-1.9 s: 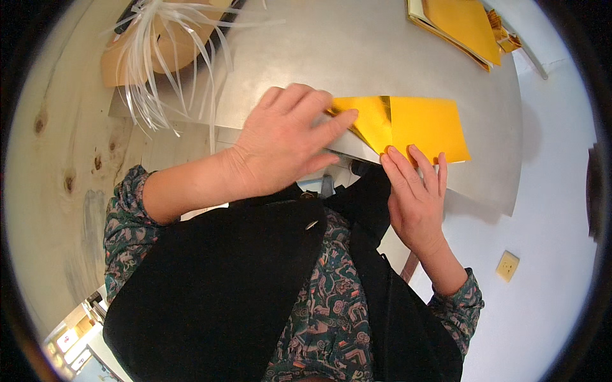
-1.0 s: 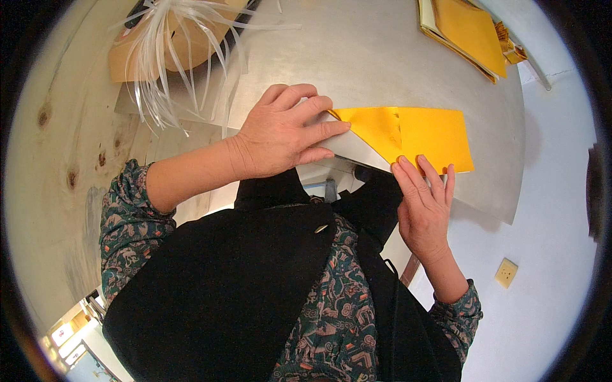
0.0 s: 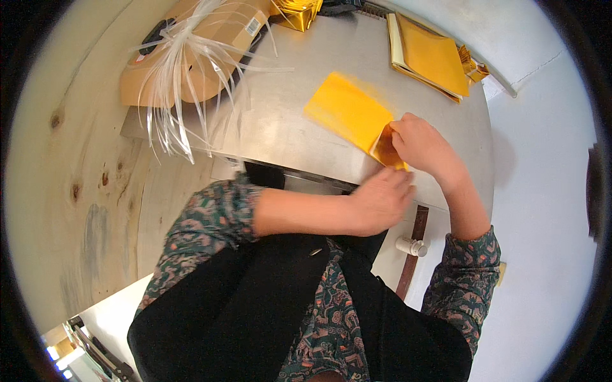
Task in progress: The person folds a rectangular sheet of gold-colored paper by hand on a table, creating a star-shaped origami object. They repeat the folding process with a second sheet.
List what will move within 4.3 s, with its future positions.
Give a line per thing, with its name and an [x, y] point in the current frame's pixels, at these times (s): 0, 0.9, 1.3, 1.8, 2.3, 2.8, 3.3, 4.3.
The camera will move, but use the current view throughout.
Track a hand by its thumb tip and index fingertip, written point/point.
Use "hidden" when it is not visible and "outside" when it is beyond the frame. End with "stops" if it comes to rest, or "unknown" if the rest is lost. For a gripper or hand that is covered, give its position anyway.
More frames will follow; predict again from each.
gold foil paper sheet: [361, 117] [365, 157] [366, 142] [368, 142] stops
left hand: [399, 214]/[408, 188] [306, 173]/[316, 157] [310, 171]/[321, 148] [314, 175]/[328, 155] [316, 178]/[331, 152] [314, 183]/[329, 153] [315, 179]/[326, 153] [311, 181]/[322, 154]
right hand: [395, 134]/[397, 132] [360, 195]/[373, 146] [377, 169]/[380, 167] [379, 163]/[385, 166] [381, 162]/[389, 168] [383, 163]/[391, 170] [382, 163]/[391, 169] [377, 164]/[389, 170]

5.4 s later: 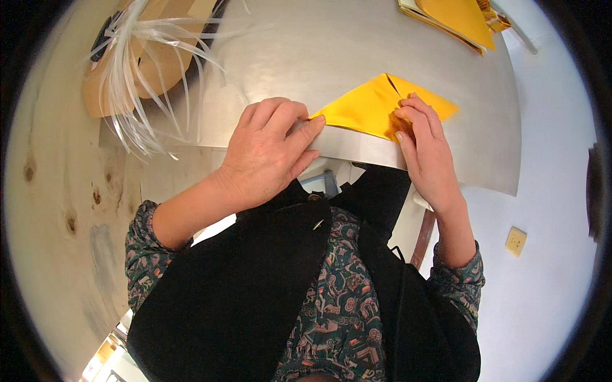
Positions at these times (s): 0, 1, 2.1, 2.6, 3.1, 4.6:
gold foil paper sheet: [381, 108] [381, 105] [376, 116] [381, 126] [378, 102] [369, 106]
left hand: [308, 153]/[322, 122] [354, 170]/[376, 140] [299, 154]/[320, 124] [303, 126]/[312, 112] [359, 109]/[361, 83] [369, 140]/[358, 84]
right hand: [400, 133]/[401, 113] [399, 131]/[401, 110] [384, 154]/[391, 124] [427, 132]/[418, 114] [404, 86]/[393, 68] [378, 108]/[378, 80]

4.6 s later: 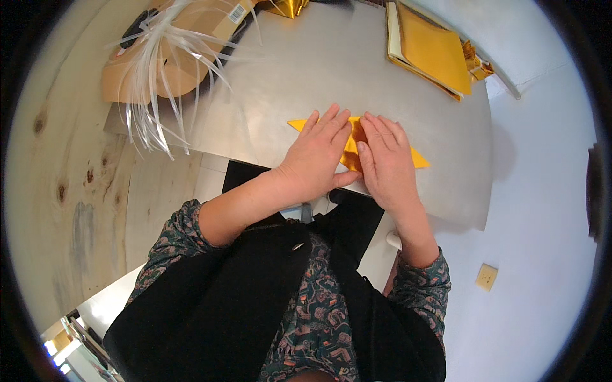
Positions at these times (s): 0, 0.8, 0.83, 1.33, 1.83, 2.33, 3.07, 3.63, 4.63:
gold foil paper sheet: [357, 143] [356, 143] [356, 143] [353, 141] [360, 142] [363, 137] [368, 137] stops
left hand: [352, 173]/[349, 124] [321, 174]/[331, 128] [317, 173]/[328, 128] [277, 161]/[279, 123] [322, 148]/[330, 123] [322, 159]/[330, 128] [347, 204]/[349, 163] [348, 209]/[351, 168] [338, 206]/[349, 172]
right hand: [364, 146]/[368, 121] [365, 147]/[367, 119] [365, 147]/[367, 119] [363, 145]/[366, 119] [374, 168]/[373, 140] [388, 158]/[384, 148] [373, 123]/[380, 105] [372, 122]/[379, 108] [367, 123]/[376, 107]

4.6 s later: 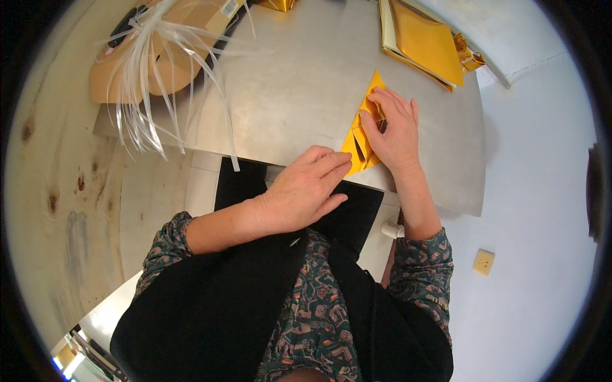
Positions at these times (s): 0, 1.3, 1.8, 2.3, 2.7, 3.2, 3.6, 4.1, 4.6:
left hand: [339, 198]/[349, 163] [355, 111]/[364, 101] [352, 120]/[370, 96] [352, 122]/[371, 98] [350, 127]/[372, 99] [350, 126]/[374, 99] [351, 125]/[373, 101] [353, 125]/[377, 105] [351, 122]/[377, 106]
right hand: [364, 114]/[372, 98] [359, 116]/[371, 95] [352, 137]/[371, 100] [347, 199]/[361, 154] [377, 148]/[384, 121] [378, 122]/[387, 102] [376, 123]/[385, 102] [381, 114]/[392, 98] [379, 136]/[385, 118]

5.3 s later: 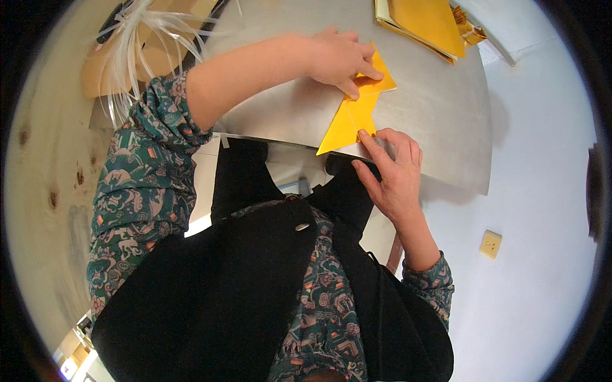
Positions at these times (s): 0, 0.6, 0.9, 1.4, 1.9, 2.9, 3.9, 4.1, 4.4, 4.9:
gold foil paper sheet: [361, 105] [364, 114] [360, 114] [363, 107] [364, 100] [363, 99] [362, 117] [362, 128] [362, 131] [355, 114]
left hand: [347, 96]/[376, 77] [343, 125]/[357, 117] [316, 136]/[341, 127] [333, 141]/[339, 126] [342, 127]/[334, 124] [340, 121]/[350, 103] [342, 142]/[350, 124] [343, 154]/[353, 134] [349, 147]/[345, 133] [349, 132]/[351, 136]
right hand: [359, 164]/[364, 135] [360, 164]/[367, 150] [359, 162]/[366, 147] [362, 156]/[369, 145] [365, 138]/[372, 143] [361, 135]/[372, 145] [349, 173]/[341, 166] [351, 166]/[343, 157] [355, 168]/[352, 156] [370, 158]/[365, 144]

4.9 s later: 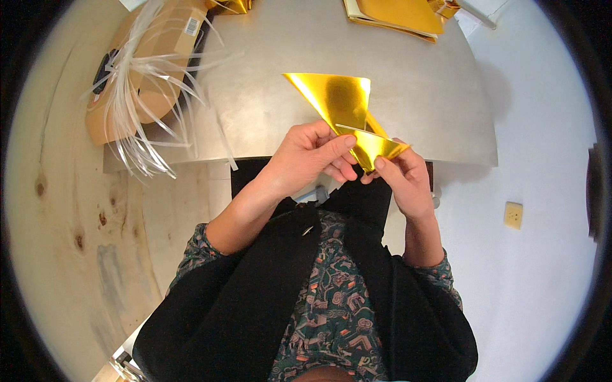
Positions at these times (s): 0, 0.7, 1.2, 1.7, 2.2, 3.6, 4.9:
gold foil paper sheet: [352, 119] [340, 110] [340, 110] [337, 112] [338, 114] [340, 117] [344, 122]
left hand: [350, 139]/[353, 141] [341, 125]/[350, 129] [343, 128]/[352, 131] [337, 127]/[348, 135] [336, 128]/[348, 139] [343, 134]/[354, 140] [346, 140]/[355, 143]
right hand: [375, 159]/[367, 147] [372, 150]/[363, 147] [368, 151]/[360, 149] [368, 150]/[363, 155] [367, 150]/[363, 157] [374, 150]/[373, 149] [393, 136]/[386, 134]

